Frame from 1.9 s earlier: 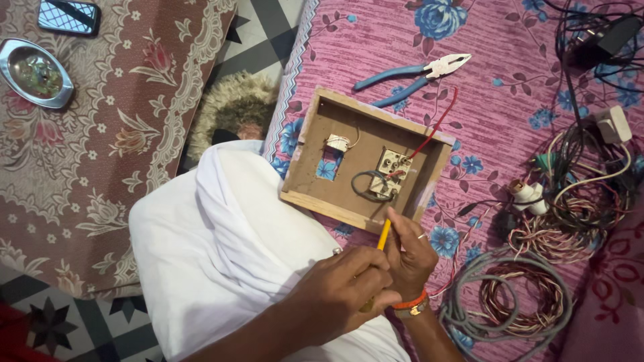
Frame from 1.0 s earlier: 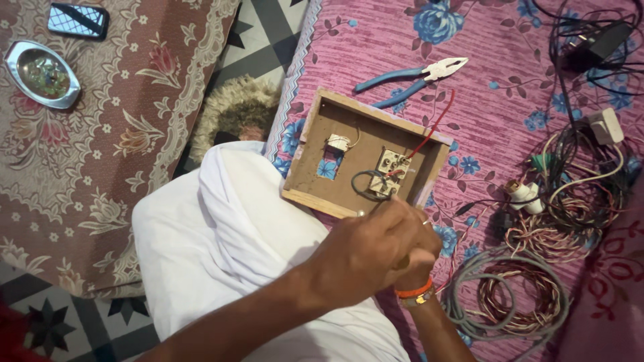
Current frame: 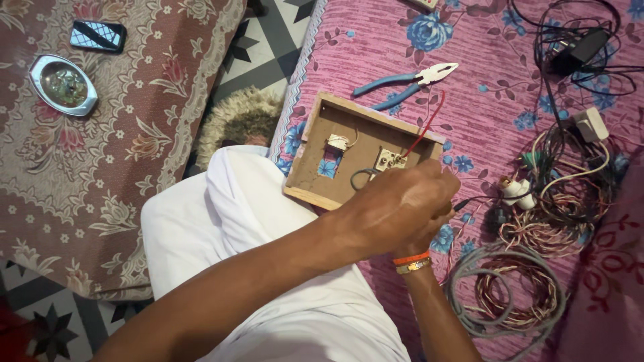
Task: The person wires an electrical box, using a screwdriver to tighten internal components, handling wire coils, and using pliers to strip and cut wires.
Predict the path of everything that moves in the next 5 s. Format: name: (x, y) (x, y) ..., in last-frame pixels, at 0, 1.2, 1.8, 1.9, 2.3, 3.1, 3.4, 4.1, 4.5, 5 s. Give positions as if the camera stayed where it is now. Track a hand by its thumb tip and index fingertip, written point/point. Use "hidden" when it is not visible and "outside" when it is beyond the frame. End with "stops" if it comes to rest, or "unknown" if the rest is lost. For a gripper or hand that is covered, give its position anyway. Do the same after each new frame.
yellow screwdriver: hidden hidden hidden hidden (317, 113) (247, 164) (260, 181) (497, 135) (464, 114) (464, 114)
blue-handled pliers: (409, 82) (409, 82) (409, 82) (409, 82) (409, 82) (409, 82) (409, 82) (409, 82) (408, 95) (403, 70)
left hand: (447, 207)/(439, 202) (447, 180)/(458, 169) (486, 194)/(488, 191) (483, 202)/(488, 199) (352, 93)/(359, 88) (275, 136)/(280, 133) (278, 156)/(288, 152) (387, 105)/(371, 67) (387, 117)/(383, 91) (378, 101)/(363, 106)
right hand: (394, 199)/(424, 187) (392, 196)/(414, 182) (380, 191)/(394, 182) (381, 192)/(394, 183) (396, 194)/(402, 181) (398, 187)/(401, 176) (353, 216)/(364, 194) (481, 176)/(474, 180) (449, 163)/(460, 154) (426, 204)/(453, 179)

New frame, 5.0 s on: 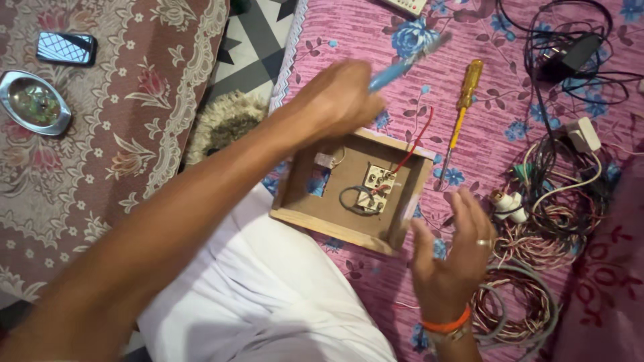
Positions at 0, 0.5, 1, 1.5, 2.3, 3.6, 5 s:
blue-handled pliers: (396, 70) (365, 279) (410, 250) (425, 237) (396, 229) (408, 224) (348, 285)
left hand: (370, 103)/(353, 106) (360, 319)/(377, 259) (428, 318)/(459, 280) (426, 318)/(461, 303) (430, 298)/(463, 245) (458, 306)/(482, 236) (375, 353)/(375, 330)
right hand: (422, 217)/(450, 193) (367, 263)/(382, 229) (438, 275)/(445, 241) (456, 282)/(466, 238) (452, 265)/(465, 229) (440, 270)/(449, 243) (393, 208)/(397, 196)

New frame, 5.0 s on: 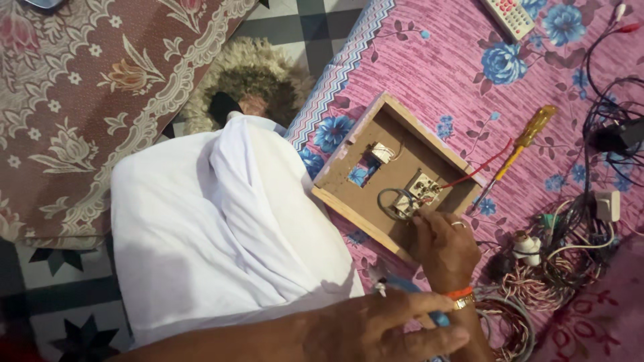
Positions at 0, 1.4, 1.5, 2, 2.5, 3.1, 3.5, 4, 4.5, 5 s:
blue-handled pliers: (404, 290) (429, 291) (427, 285) (413, 278) stops
left hand: outside/(446, 341) (373, 218)/(381, 182) (376, 206)/(384, 180) (406, 193)/(413, 192) (341, 167)/(333, 126) (336, 155)/(332, 131) (337, 152)/(330, 135) (337, 152)/(330, 139) stops
right hand: (419, 218)/(426, 208) (409, 293)/(426, 293) (411, 285)/(428, 292) (432, 229)/(447, 222) (430, 190)/(433, 189) (446, 199)/(452, 197) (441, 201)/(445, 196) (422, 193)/(425, 188) (428, 198)/(425, 183) (419, 188)/(424, 189)

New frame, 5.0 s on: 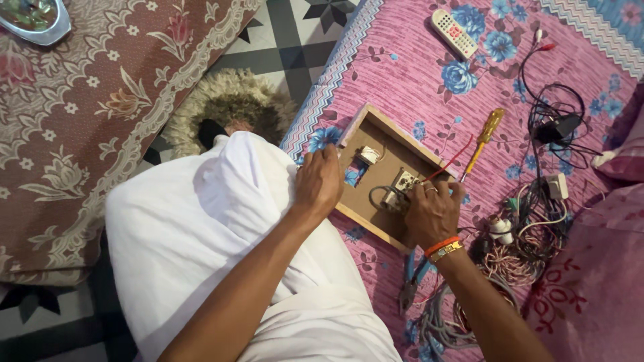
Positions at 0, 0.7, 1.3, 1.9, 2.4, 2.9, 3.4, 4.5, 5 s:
blue-handled pliers: (414, 277) (416, 275) (450, 281) (423, 202) (434, 200) (438, 204) (439, 201) (440, 201) (409, 194)
left hand: (338, 162)/(332, 156) (367, 217)/(362, 201) (467, 315)/(458, 243) (406, 206)/(410, 178) (413, 219)/(407, 157) (417, 211)/(420, 177) (418, 205)/(427, 177) (423, 209)/(433, 183) (382, 209)/(373, 140)
right hand: (411, 193)/(416, 193) (423, 261)/(436, 255) (438, 272)/(448, 250) (403, 226)/(414, 212) (398, 231)/(410, 214) (392, 230)/(419, 215) (391, 232)/(417, 217) (390, 233)/(412, 215) (407, 224)/(414, 205)

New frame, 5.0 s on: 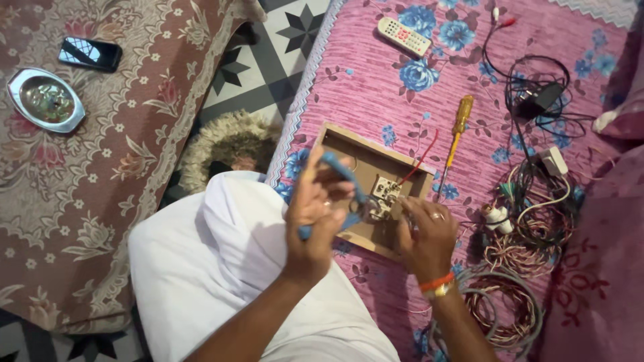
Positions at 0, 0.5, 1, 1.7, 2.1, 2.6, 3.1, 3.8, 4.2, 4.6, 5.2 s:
blue-handled pliers: (343, 199) (297, 225) (354, 183) (398, 173) (405, 175) (412, 174) (413, 173) (328, 190) (296, 231) (316, 243) (437, 284)
left hand: (337, 216)/(317, 152) (290, 233)/(280, 179) (358, 198)/(356, 143) (396, 185)/(411, 137) (404, 184)/(421, 149) (415, 179)/(426, 154) (418, 177)/(424, 148) (319, 183)/(323, 145) (281, 217)/(282, 187) (304, 221)/(308, 198) (336, 189)/(308, 157)
right hand: (403, 222)/(405, 202) (393, 195)/(392, 187) (407, 170)/(416, 170) (417, 170)/(416, 169) (416, 170)/(419, 168) (418, 171)/(421, 169) (420, 170)/(424, 169) (430, 172)/(433, 167) (393, 182)/(394, 184) (394, 178)/(394, 177) (415, 286)/(437, 284)

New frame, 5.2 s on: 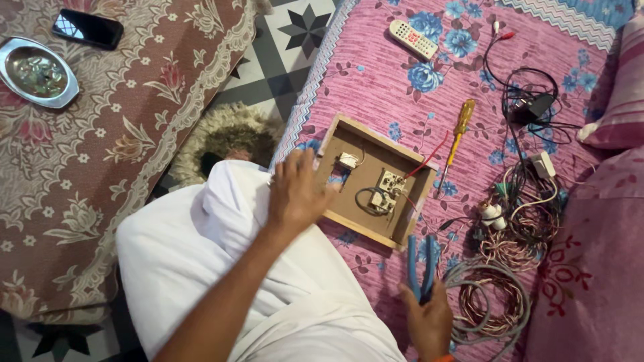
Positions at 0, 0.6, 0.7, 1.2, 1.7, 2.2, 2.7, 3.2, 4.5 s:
wooden switch box with white front: (369, 182) (360, 180) (354, 181) (418, 157) (410, 160) (398, 149) (394, 143) (400, 149) (385, 161)
left hand: (333, 186)/(307, 153) (339, 201)/(308, 184) (344, 205)/(307, 187) (326, 194)/(328, 184) (336, 209)/(291, 161) (342, 193)/(287, 142) (357, 212)/(282, 139) (350, 203)/(290, 142) (322, 193)/(322, 176)
right hand: (402, 287)/(422, 285) (378, 261)/(421, 219) (346, 265)/(386, 212) (394, 219)/(415, 197) (448, 197)/(439, 160) (436, 195)/(422, 159) (427, 187)/(419, 155) (431, 193)/(424, 156) (437, 160)/(427, 159)

